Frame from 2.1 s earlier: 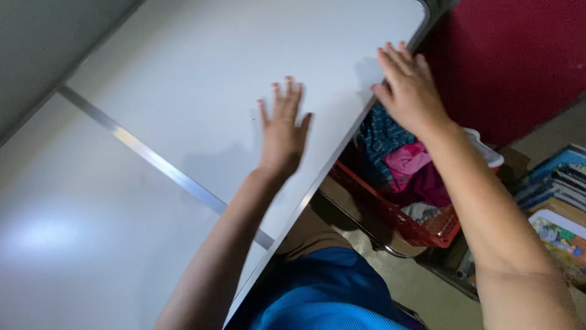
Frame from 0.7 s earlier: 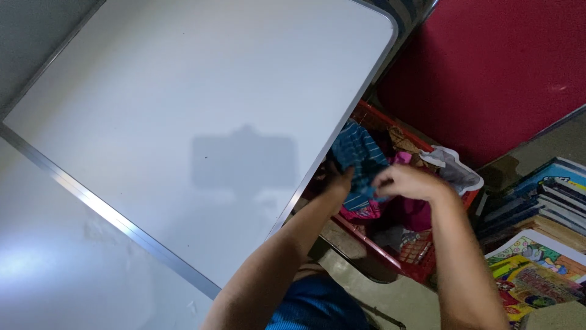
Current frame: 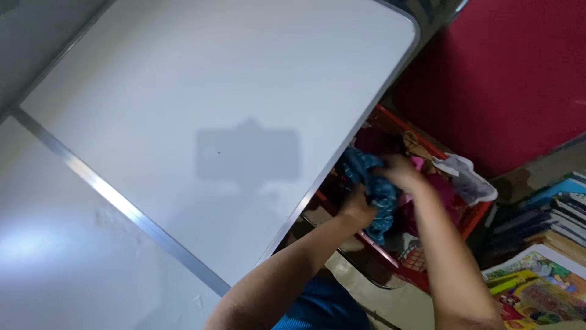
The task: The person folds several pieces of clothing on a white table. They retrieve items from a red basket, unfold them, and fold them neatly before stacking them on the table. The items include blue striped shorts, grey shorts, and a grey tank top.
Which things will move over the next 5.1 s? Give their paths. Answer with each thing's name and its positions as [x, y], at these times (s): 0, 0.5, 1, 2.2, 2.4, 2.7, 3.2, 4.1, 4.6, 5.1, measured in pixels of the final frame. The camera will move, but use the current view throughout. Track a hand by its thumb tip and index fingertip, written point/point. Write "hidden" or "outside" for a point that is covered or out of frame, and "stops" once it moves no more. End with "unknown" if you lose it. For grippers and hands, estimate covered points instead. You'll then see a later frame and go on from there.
blue striped shorts: [374, 191] [392, 202] [389, 183] [379, 100] [323, 87] [212, 95] [52, 185] [82, 251] [82, 251] [55, 265]
left hand: [376, 207]/[370, 190] [380, 200]/[386, 181] [401, 177]/[388, 154] [363, 110]/[345, 83] [311, 96]/[293, 70] [206, 104]/[185, 76] [77, 173]/[71, 166] [75, 263]/[55, 255] [54, 266]/[31, 257] [14, 283]/outside
right hand: [373, 172]/[376, 166] [426, 183]/[400, 149] [409, 168]/[405, 144] [392, 98]/[380, 72] [335, 88]/[321, 55] [237, 83]/[222, 50] [86, 172]/[34, 151] [64, 246]/[37, 227] [60, 232]/[25, 219] [42, 246]/[38, 237]

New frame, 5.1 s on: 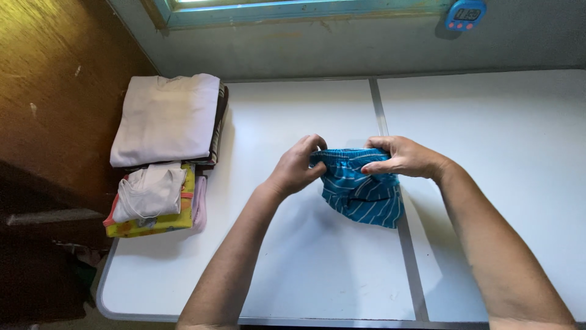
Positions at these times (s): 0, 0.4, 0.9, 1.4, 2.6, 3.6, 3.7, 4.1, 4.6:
blue striped shorts: [361, 185] [357, 181] [365, 140] [399, 115] [390, 124] [415, 45] [406, 79] [364, 159] [361, 182]
left hand: [323, 166]/[325, 148] [314, 161]/[314, 147] [325, 108]/[333, 88] [334, 80]/[333, 73] [317, 84]/[317, 72] [336, 28]/[327, 24] [327, 72]/[322, 85] [320, 199]/[320, 199] [334, 195]/[331, 200]
right hand: [369, 169]/[366, 162] [388, 160]/[382, 151] [441, 110]/[435, 97] [509, 67]/[503, 44] [492, 79]/[496, 67] [507, 20]/[521, 9] [470, 83]/[479, 73] [416, 204]/[415, 199] [417, 197]/[403, 189]

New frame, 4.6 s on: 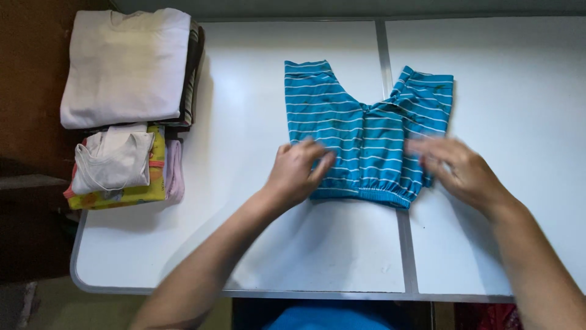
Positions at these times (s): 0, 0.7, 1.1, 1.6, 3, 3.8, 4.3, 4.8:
blue striped shorts: [366, 142] [360, 147] [357, 147] [357, 147] [361, 144] [371, 139] [369, 134] [364, 127]
left hand: [334, 156]/[331, 162] [336, 149]/[315, 120] [324, 109]/[306, 86] [332, 104]/[309, 79] [345, 136]/[320, 106] [352, 94]/[341, 74] [340, 88]/[328, 71] [339, 116]/[322, 91]
right hand: [426, 160]/[411, 151] [402, 144]/[408, 119] [393, 114]/[407, 95] [394, 96]/[406, 77] [341, 90]/[342, 69] [402, 84]/[421, 66] [400, 99]/[415, 71] [382, 158]/[386, 125]

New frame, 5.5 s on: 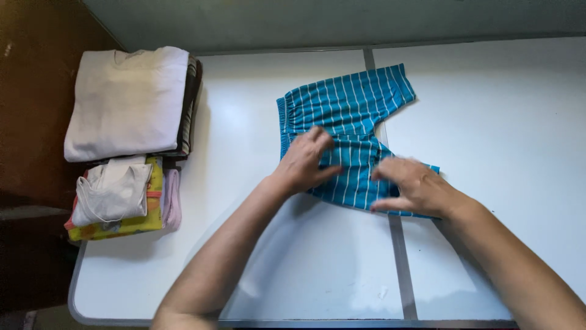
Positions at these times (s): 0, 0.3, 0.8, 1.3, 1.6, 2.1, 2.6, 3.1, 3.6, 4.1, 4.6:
blue striped shorts: [351, 139] [349, 143] [350, 142] [365, 123] [368, 105] [349, 102] [347, 99] [354, 128] stops
left hand: [341, 172]/[331, 148] [319, 206]/[317, 192] [299, 190]/[302, 181] [305, 121]/[305, 120] [303, 87]/[300, 87] [302, 85]/[297, 85] [343, 118]/[325, 89] [349, 149]/[333, 108] [324, 128]/[314, 107] [338, 138]/[311, 106] [338, 139]/[313, 106]
right hand: [368, 207]/[374, 181] [401, 227]/[404, 213] [424, 207]/[423, 205] [458, 115]/[465, 96] [443, 67]/[448, 50] [410, 67]/[414, 54] [370, 89]/[376, 73] [382, 112]/[388, 93] [382, 119]/[390, 100] [348, 128]/[349, 106] [388, 117]/[388, 97]

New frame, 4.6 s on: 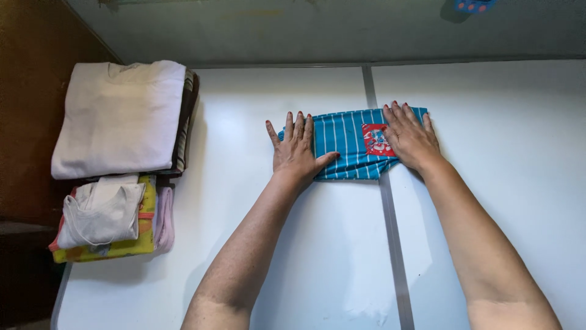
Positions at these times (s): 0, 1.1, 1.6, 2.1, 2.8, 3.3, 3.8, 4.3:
blue striped shorts: [351, 144] [351, 144] [351, 144] [352, 145] [387, 77] [365, 140] stops
left hand: [336, 151]/[309, 117] [365, 153]/[367, 149] [343, 146]/[337, 123] [297, 132]/[302, 120] [300, 77]/[311, 74] [304, 163]/[311, 157] [358, 145]/[352, 118] [365, 149]/[351, 116]
right hand: [385, 129]/[384, 108] [381, 130]/[381, 108] [387, 126]/[393, 107] [411, 122]/[402, 104] [447, 83]/[453, 73] [447, 157]/[426, 155] [358, 131]/[361, 110] [387, 127]/[399, 108]

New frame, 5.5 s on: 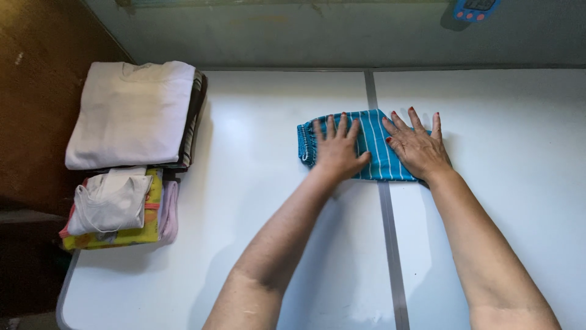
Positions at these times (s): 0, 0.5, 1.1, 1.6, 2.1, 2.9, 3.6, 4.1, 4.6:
left hand: [368, 152]/[358, 122] [379, 145]/[371, 122] [345, 139]/[323, 113] [342, 139]/[322, 113] [342, 140]/[322, 112] [394, 143]/[389, 122] [350, 141]/[339, 119] [341, 137]/[330, 116] [339, 139]/[330, 118]
right hand: [388, 138]/[384, 118] [390, 135]/[384, 116] [391, 135]/[386, 117] [351, 129]/[351, 111] [395, 141]/[393, 117] [397, 137]/[395, 116] [395, 139]/[395, 119] stops

